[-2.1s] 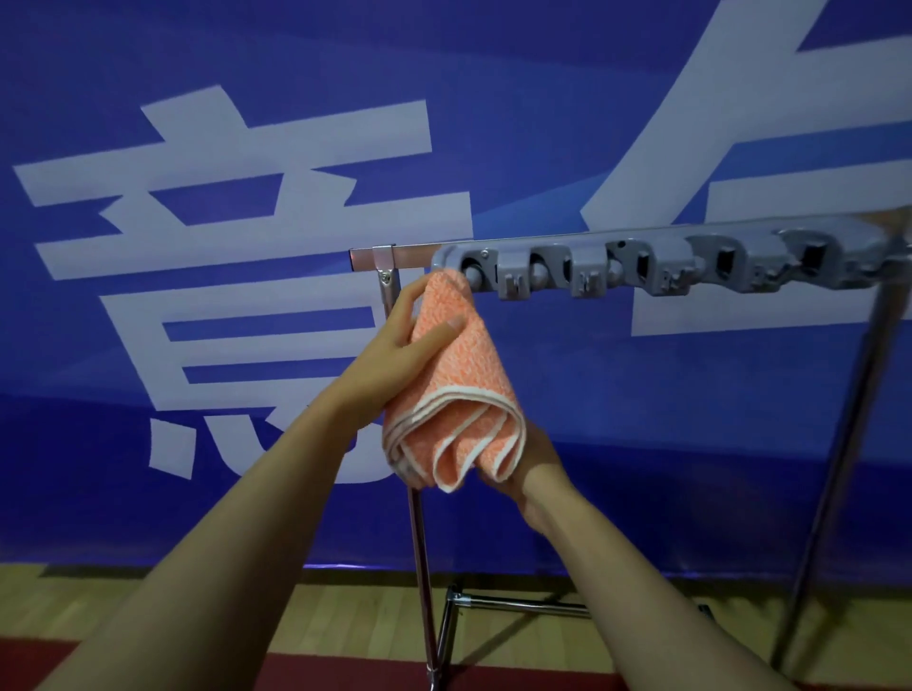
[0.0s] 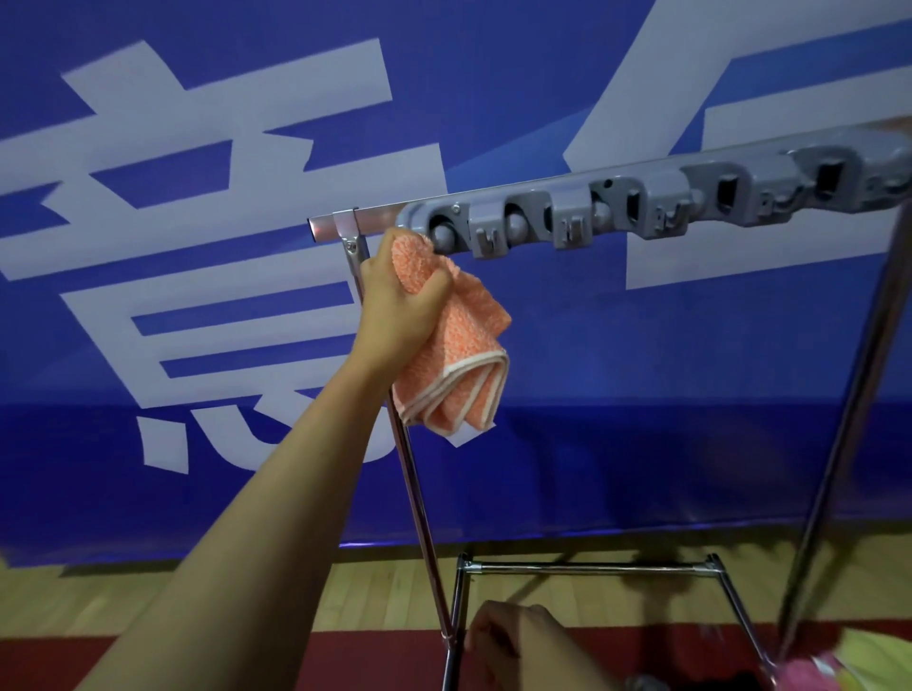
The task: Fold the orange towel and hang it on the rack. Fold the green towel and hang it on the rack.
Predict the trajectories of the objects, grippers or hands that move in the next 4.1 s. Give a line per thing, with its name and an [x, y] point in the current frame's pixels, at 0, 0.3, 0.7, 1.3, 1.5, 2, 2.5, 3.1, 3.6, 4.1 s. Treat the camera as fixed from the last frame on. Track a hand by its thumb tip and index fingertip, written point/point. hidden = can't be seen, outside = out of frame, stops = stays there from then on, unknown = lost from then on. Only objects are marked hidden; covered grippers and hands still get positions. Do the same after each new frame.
orange towel with white trim: [450, 339] [462, 346] [453, 351] [448, 350] [441, 342] [438, 382] stops
left hand: [451, 261]/[429, 238] [446, 266]/[425, 238] [446, 262]/[427, 237] [450, 273]/[401, 218] [453, 285]/[389, 245] [401, 442]/[423, 456] [534, 535]/[554, 549] [757, 610]/[776, 633] outside [747, 683]/outside
right hand: [478, 629]/[468, 645] [482, 629]/[476, 643] [484, 639]/[467, 641] [489, 624]/[477, 626] [497, 627]/[484, 636] [513, 614]/[501, 629] [588, 569]/[579, 583] outside outside outside

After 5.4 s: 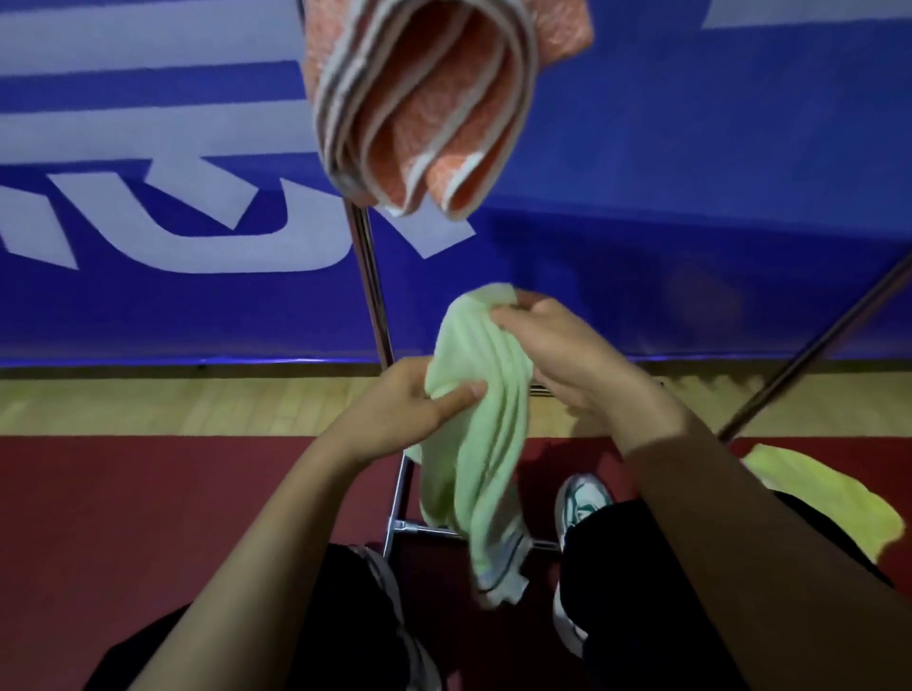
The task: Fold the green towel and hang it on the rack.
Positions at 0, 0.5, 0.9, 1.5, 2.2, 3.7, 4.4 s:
light green striped towel: [477, 427] [424, 410] [529, 462] [521, 370] [461, 389] [449, 377] [456, 402]
left hand: [482, 383]/[484, 392] [397, 291]/[407, 301] [435, 365]/[440, 419] [436, 340]/[440, 339] [344, 338]/[340, 331] [299, 320]/[302, 318] [339, 377]/[329, 371]
right hand: [485, 314]/[463, 313] [460, 432]/[452, 424] [522, 277]/[488, 290] [536, 269]/[517, 266] [563, 297]/[586, 280] [587, 316]/[570, 313] [581, 318]/[573, 323]

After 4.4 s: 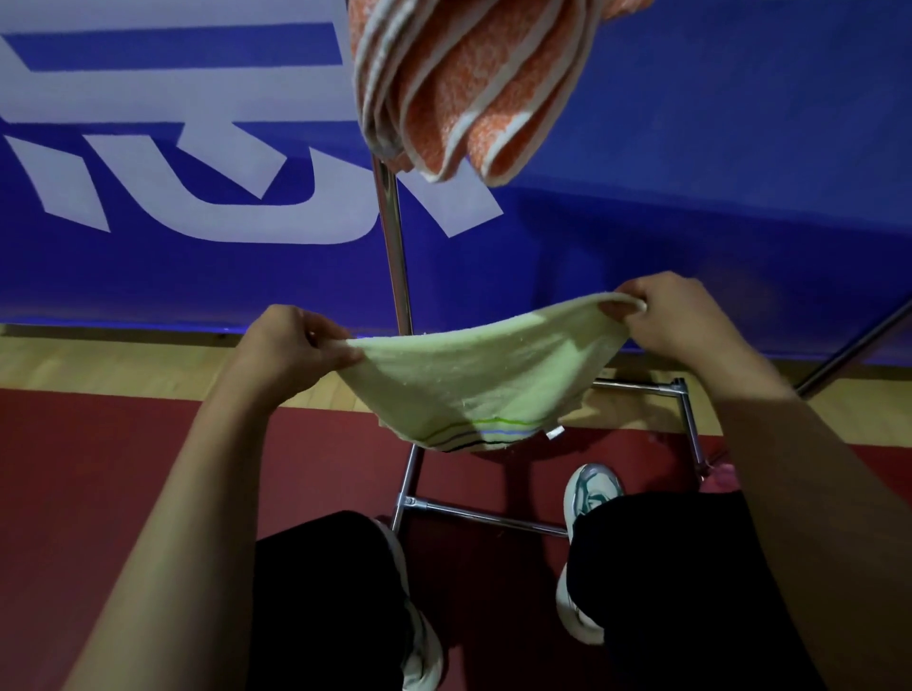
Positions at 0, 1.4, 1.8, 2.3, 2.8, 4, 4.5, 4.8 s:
light green striped towel: [482, 378] [499, 390] [483, 391] [487, 349] [463, 390] [452, 381] [457, 376] [466, 378]
left hand: [361, 349]/[351, 342] [517, 332]/[511, 294] [467, 297]/[480, 282] [450, 282]/[458, 272] [433, 277]/[431, 274] [374, 273]/[374, 269] [326, 283]/[324, 280] [333, 316]/[341, 334]
right hand: [610, 304]/[601, 309] [507, 284]/[493, 321] [496, 322]/[493, 334] [496, 363]/[505, 375] [473, 403]/[497, 410] [530, 401]/[538, 396] [563, 372]/[583, 367] [557, 329]/[580, 323]

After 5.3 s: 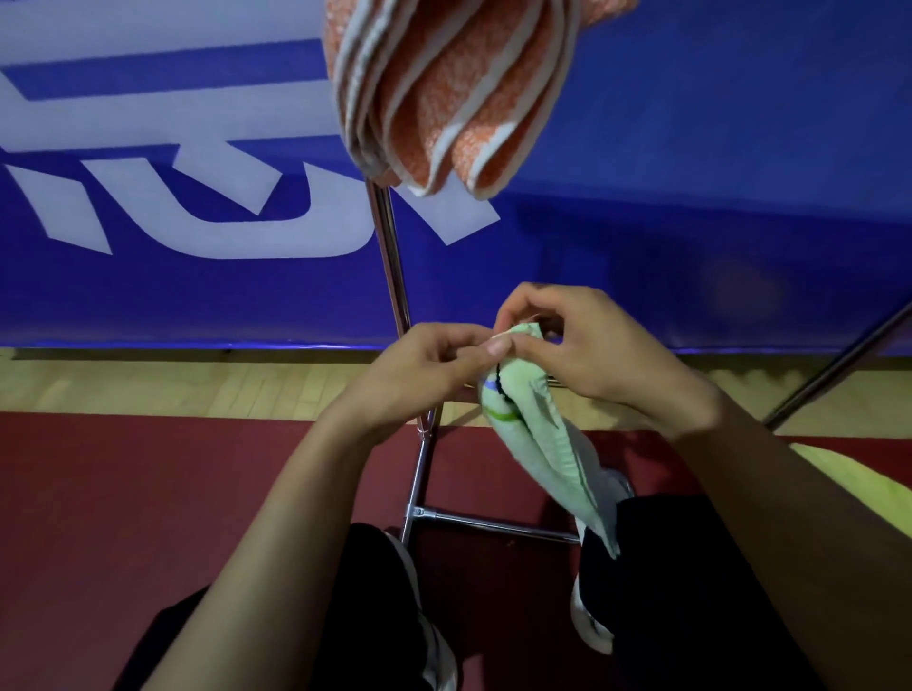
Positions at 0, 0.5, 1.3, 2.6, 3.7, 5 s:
light green striped towel: [544, 432] [481, 450] [494, 406] [437, 394] [512, 422] [490, 416]
left hand: [501, 340]/[517, 352] [486, 308]/[523, 331] [467, 294]/[467, 317] [317, 287]/[321, 307] [481, 338]/[486, 352] [448, 341]/[458, 349]
right hand: [495, 341]/[499, 336] [491, 311]/[511, 311] [476, 360]/[494, 377] [520, 326]/[491, 332] [494, 325]/[492, 309] [530, 365]/[547, 352]

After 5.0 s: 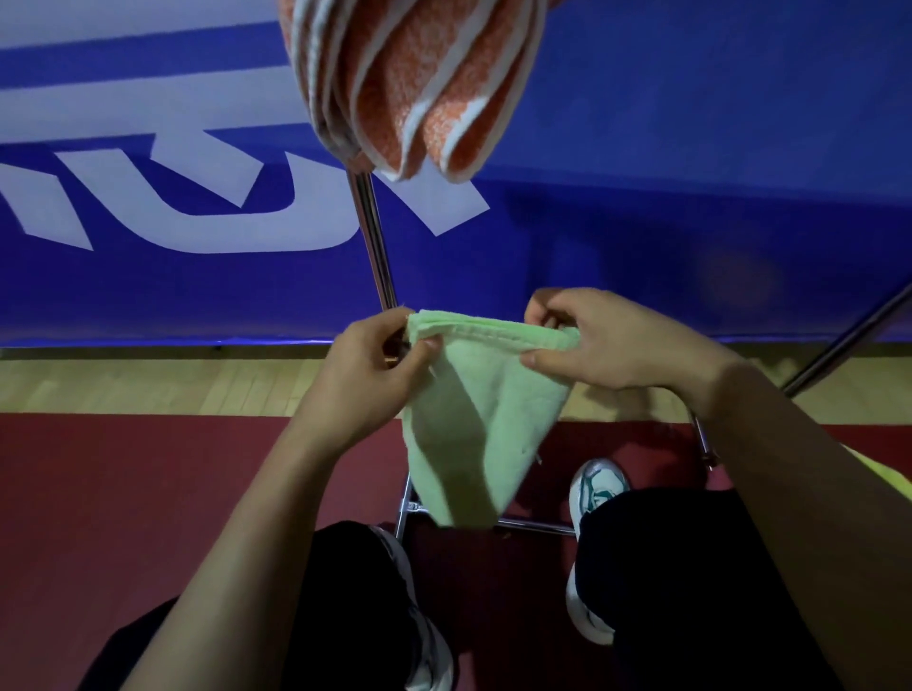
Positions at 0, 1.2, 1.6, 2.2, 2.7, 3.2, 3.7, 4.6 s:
light green striped towel: [477, 410] [465, 365] [471, 380] [394, 390] [490, 360] [493, 344] [478, 351] [477, 363]
left hand: [433, 335]/[444, 343] [382, 309]/[386, 319] [398, 313]/[392, 328] [314, 303]/[335, 307] [392, 292]/[410, 296] [407, 300]/[427, 282] [437, 341]/[429, 298] [396, 266]/[410, 284]
right hand: [518, 358]/[535, 345] [523, 311]/[529, 322] [555, 262]/[526, 268] [433, 394]/[383, 382] [530, 265]/[477, 263] [550, 264]/[544, 268] [528, 334]/[523, 297] [544, 244]/[530, 260]

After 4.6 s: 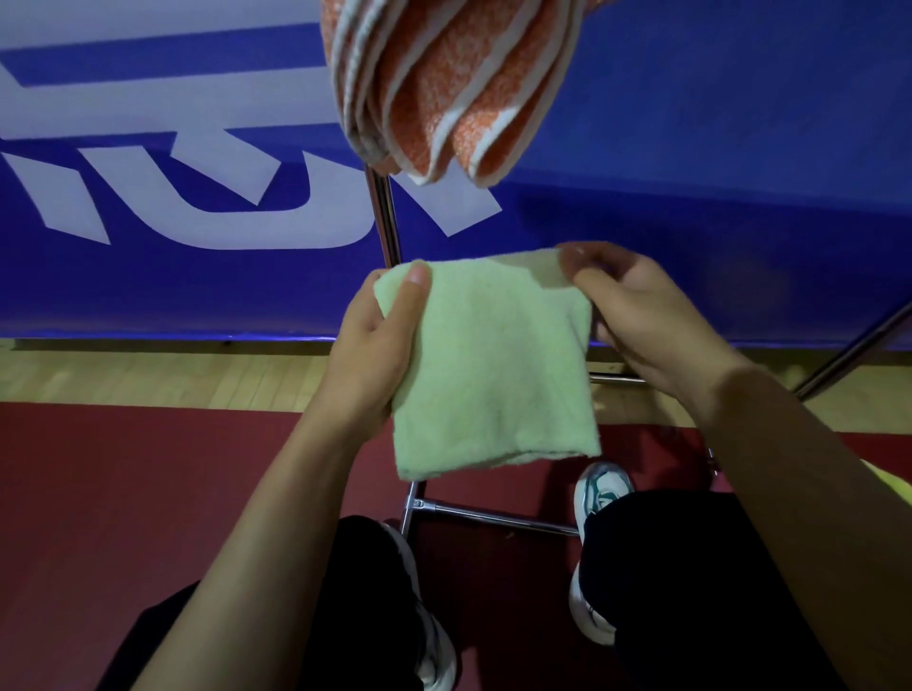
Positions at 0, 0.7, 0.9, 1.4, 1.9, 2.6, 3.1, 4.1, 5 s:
light green striped towel: [492, 362] [484, 349] [511, 347] [480, 372] [494, 377] [523, 402] [511, 404] [499, 398] [534, 387]
left hand: [416, 266]/[428, 284] [436, 320]/[440, 336] [460, 340]/[423, 311] [432, 348]/[450, 351] [445, 367]/[446, 377] [505, 388]/[519, 384] [485, 324]/[510, 354] [507, 353]/[505, 344] [528, 433]/[534, 395]
right hand: [560, 247]/[546, 263] [521, 294]/[507, 294] [553, 280]/[544, 283] [525, 365]/[500, 343] [530, 329]/[516, 333] [531, 350]/[534, 363] [512, 344]/[516, 315] [531, 348]/[528, 353] [535, 336]/[530, 319]

